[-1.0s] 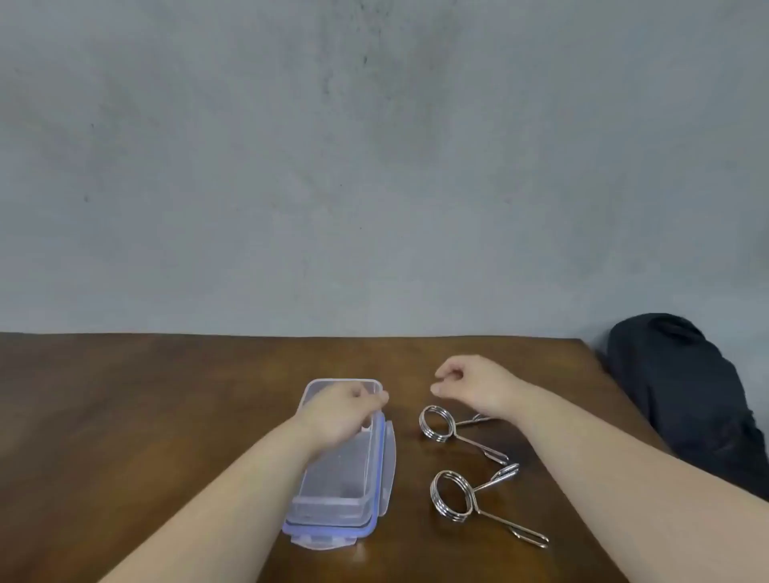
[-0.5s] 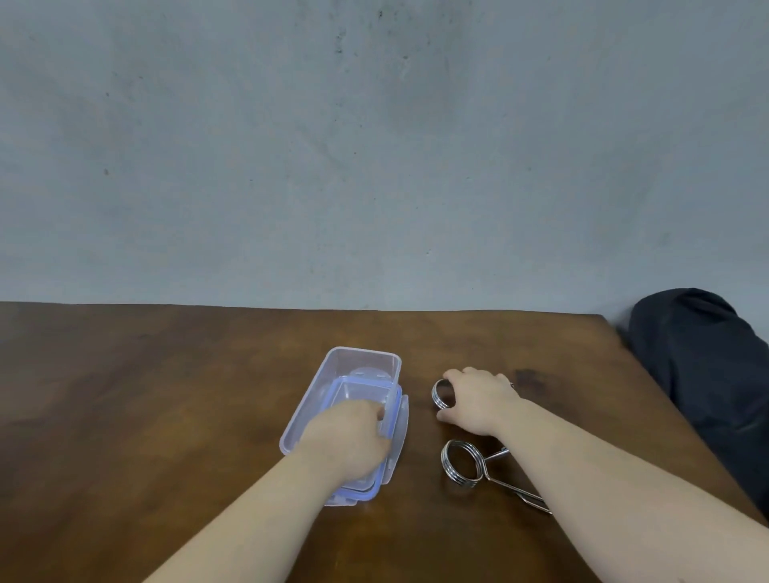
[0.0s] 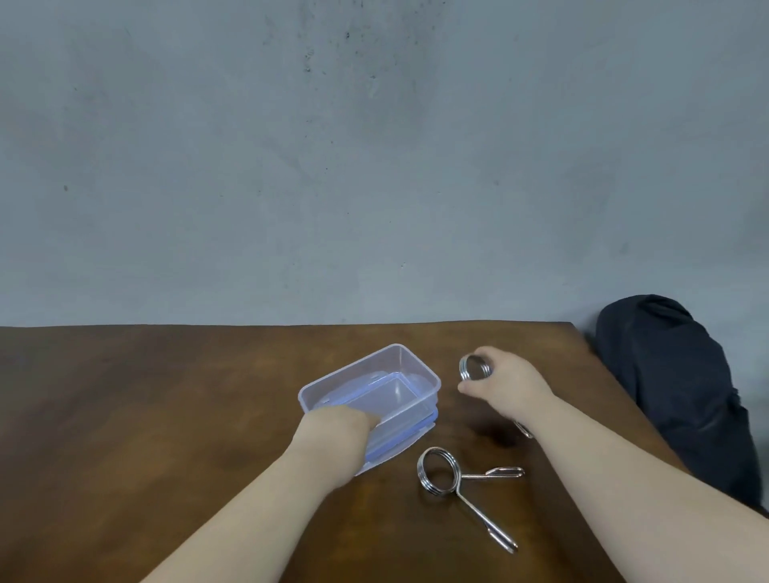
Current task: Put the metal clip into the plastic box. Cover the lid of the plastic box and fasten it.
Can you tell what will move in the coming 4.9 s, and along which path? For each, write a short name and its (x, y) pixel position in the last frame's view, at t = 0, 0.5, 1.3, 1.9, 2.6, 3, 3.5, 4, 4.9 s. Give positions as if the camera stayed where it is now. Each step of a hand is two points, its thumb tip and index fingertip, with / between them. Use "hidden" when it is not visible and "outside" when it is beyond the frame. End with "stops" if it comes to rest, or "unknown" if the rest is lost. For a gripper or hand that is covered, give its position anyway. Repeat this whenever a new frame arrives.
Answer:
clear plastic box: (370, 400) (413, 399) (413, 399) (413, 399) (413, 399) (413, 399) (413, 399) (412, 398) (435, 396)
clear lid with blue rim: (377, 421) (414, 414) (411, 415) (411, 415) (411, 415) (411, 415) (411, 415) (411, 415) (406, 486)
metal spring clip: (487, 377) (425, 341) (376, 400) (390, 405) stops
metal spring clip: (459, 482) (459, 482) (459, 482) (453, 480) (416, 396) (400, 380) (399, 390) (424, 399) (424, 399)
left hand: (341, 440)/(366, 424) (391, 426)/(379, 376) (380, 448)/(366, 390) (379, 448)/(370, 400) (371, 440)/(369, 400) (361, 434)/(364, 394) (362, 434)/(364, 393) (366, 442)/(366, 394) (348, 406)/(349, 415)
right hand: (456, 384)/(471, 357) (398, 356)/(405, 327) (367, 408)/(366, 382) (439, 437)/(452, 438) (389, 420)/(395, 384) (388, 398)/(393, 373) (393, 414)/(396, 387) (414, 424)/(424, 425) (444, 416)/(453, 418)

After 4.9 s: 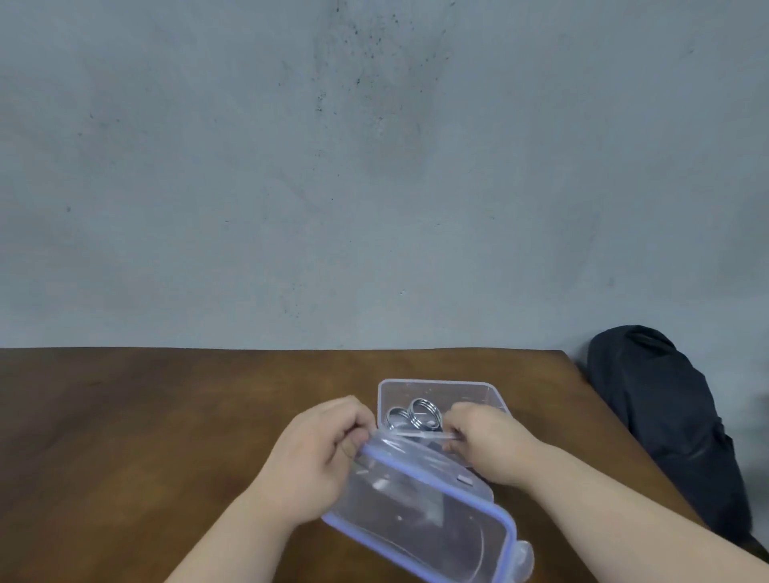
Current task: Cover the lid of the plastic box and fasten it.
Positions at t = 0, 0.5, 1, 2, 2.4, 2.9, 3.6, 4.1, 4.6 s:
clear plastic box: (442, 423) (442, 447) stops
clear lid with blue rim: (423, 513) (426, 442) (442, 428) (440, 431) (438, 439) stops
left hand: (364, 432)/(365, 442) (369, 367)/(374, 377) (387, 392)/(381, 386) (382, 393)/(382, 390) (378, 400)/(379, 396) (379, 403)/(395, 390) (417, 497)/(420, 399) (417, 486)/(424, 392) (428, 484)/(413, 393)
right hand: (449, 443)/(459, 446) (493, 390)/(484, 408) (497, 383)/(491, 395) (494, 395)/(493, 410) (499, 411)/(488, 414) (493, 409)/(476, 395) (471, 491)/(450, 397) (466, 492)/(438, 403) (468, 492)/(454, 395)

